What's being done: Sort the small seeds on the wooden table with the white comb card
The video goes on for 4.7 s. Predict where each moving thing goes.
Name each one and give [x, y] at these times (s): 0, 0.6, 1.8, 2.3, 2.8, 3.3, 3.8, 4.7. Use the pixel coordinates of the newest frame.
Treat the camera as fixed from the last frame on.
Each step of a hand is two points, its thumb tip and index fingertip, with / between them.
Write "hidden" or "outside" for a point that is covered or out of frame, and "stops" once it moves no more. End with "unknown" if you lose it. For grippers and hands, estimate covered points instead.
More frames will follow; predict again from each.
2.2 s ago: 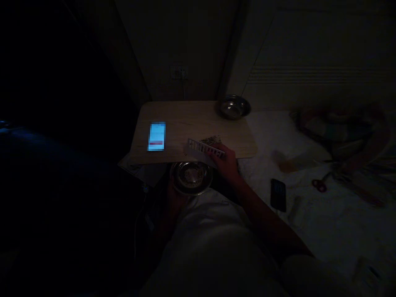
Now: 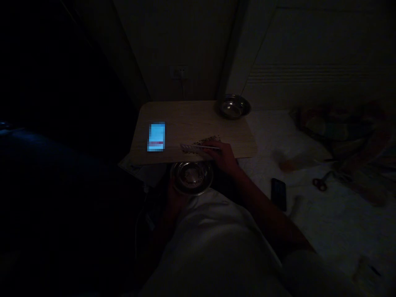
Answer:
white comb card: [202, 149] [203, 152] [203, 155] [213, 150] [210, 153] [207, 148] [204, 151] [208, 152]
right hand: [205, 150]/[201, 146] [206, 153]/[202, 151] [207, 157]/[205, 153] [219, 149]/[219, 146] [215, 150]/[216, 147] [213, 148]/[213, 145] [208, 150]/[208, 147] [213, 150]/[213, 148]

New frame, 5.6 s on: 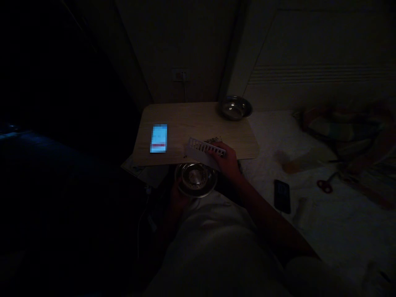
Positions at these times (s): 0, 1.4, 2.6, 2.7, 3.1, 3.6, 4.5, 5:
white comb card: [204, 153] [202, 158] [204, 154] [204, 154] [201, 154] [209, 148] [241, 141] [239, 143]
left hand: [182, 177]/[187, 173] [182, 178]/[187, 172] [182, 177]/[186, 172] [182, 177]/[186, 172] [181, 177]/[186, 172] [180, 178]/[185, 173] [186, 178]/[190, 175] [187, 185]/[185, 179]
right hand: [210, 151]/[209, 149] [207, 156]/[207, 153] [209, 153]/[209, 151] [209, 153]/[209, 151] [205, 154]/[205, 151] [215, 148]/[215, 145] [250, 139]/[252, 138] [245, 141]/[248, 140]

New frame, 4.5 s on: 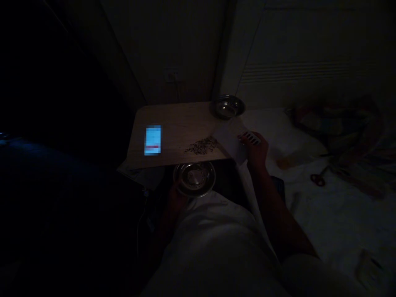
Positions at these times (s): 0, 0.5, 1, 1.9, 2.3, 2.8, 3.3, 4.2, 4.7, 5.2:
white comb card: [234, 139] [232, 141] [232, 142] [210, 152] [218, 144] [223, 140] [223, 143] [226, 141] [226, 139] [209, 145]
left hand: [182, 179]/[185, 175] [184, 186]/[181, 180] [188, 191]/[181, 182] [181, 180]/[183, 176] stops
right hand: [243, 138]/[245, 136] [238, 140]/[241, 138] [238, 140]/[242, 138] [215, 148]/[217, 145] [224, 141]/[226, 138] [228, 138]/[230, 136] [228, 139]/[231, 138] [231, 138]/[234, 137] [232, 137]/[234, 135] [215, 144]/[215, 141]

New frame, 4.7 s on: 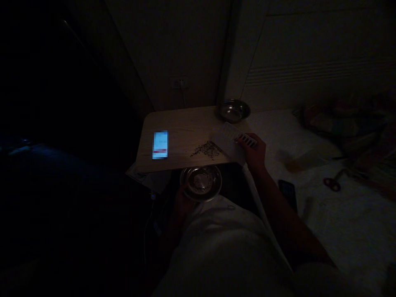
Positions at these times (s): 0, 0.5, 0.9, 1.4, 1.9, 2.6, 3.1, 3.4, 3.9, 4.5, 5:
white comb card: [232, 143] [215, 149] [214, 149] [213, 151] [215, 154] [213, 155] [219, 155] [213, 156] [219, 152] stops
right hand: [238, 140]/[240, 139] [221, 148]/[221, 145] [219, 149]/[219, 146] [219, 149]/[218, 146] [220, 152]/[220, 148] [218, 154]/[218, 151] [222, 152]/[222, 149] [217, 155]/[217, 151] [223, 150]/[223, 147] stops

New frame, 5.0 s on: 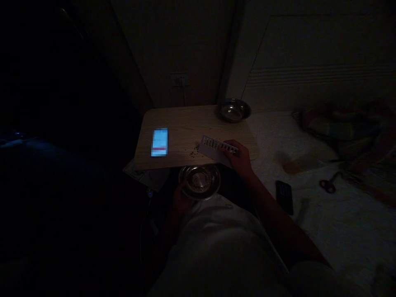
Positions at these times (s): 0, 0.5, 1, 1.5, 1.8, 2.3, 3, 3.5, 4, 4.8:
white comb card: [217, 150] [218, 151] [219, 158] [213, 150] [212, 152] [210, 155] [211, 155] [210, 156] [209, 157] [214, 153]
right hand: [222, 149]/[222, 147] [224, 150]/[223, 148] [223, 156]/[223, 153] [218, 149]/[217, 147] [216, 151]/[215, 148] [214, 155]/[214, 151] [216, 155]/[215, 151] [215, 156]/[214, 152] [214, 158]/[213, 154] [221, 153]/[221, 150]

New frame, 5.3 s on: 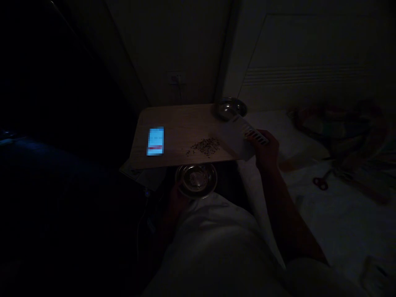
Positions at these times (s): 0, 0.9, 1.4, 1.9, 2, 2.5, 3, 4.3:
white comb card: [241, 137] [235, 140] [235, 140] [234, 140] [234, 140] [232, 135] [222, 153] [217, 142]
shallow steel bowl: [196, 180] [196, 180] [196, 180] [196, 179] [196, 179] [196, 179] [196, 179] [205, 179]
left hand: [184, 180]/[186, 174] [183, 180]/[187, 175] [183, 180]/[187, 175] [183, 180]/[186, 175] [183, 180]/[187, 176] [183, 180]/[186, 175] [183, 180]/[187, 176] [196, 185]/[192, 178]
right hand: [248, 139]/[252, 135] [242, 139]/[246, 138] [243, 140]/[246, 137] [243, 140]/[244, 137] [242, 140]/[242, 139] [241, 137]/[241, 134] [234, 150]/[230, 149] [225, 141]/[221, 139]

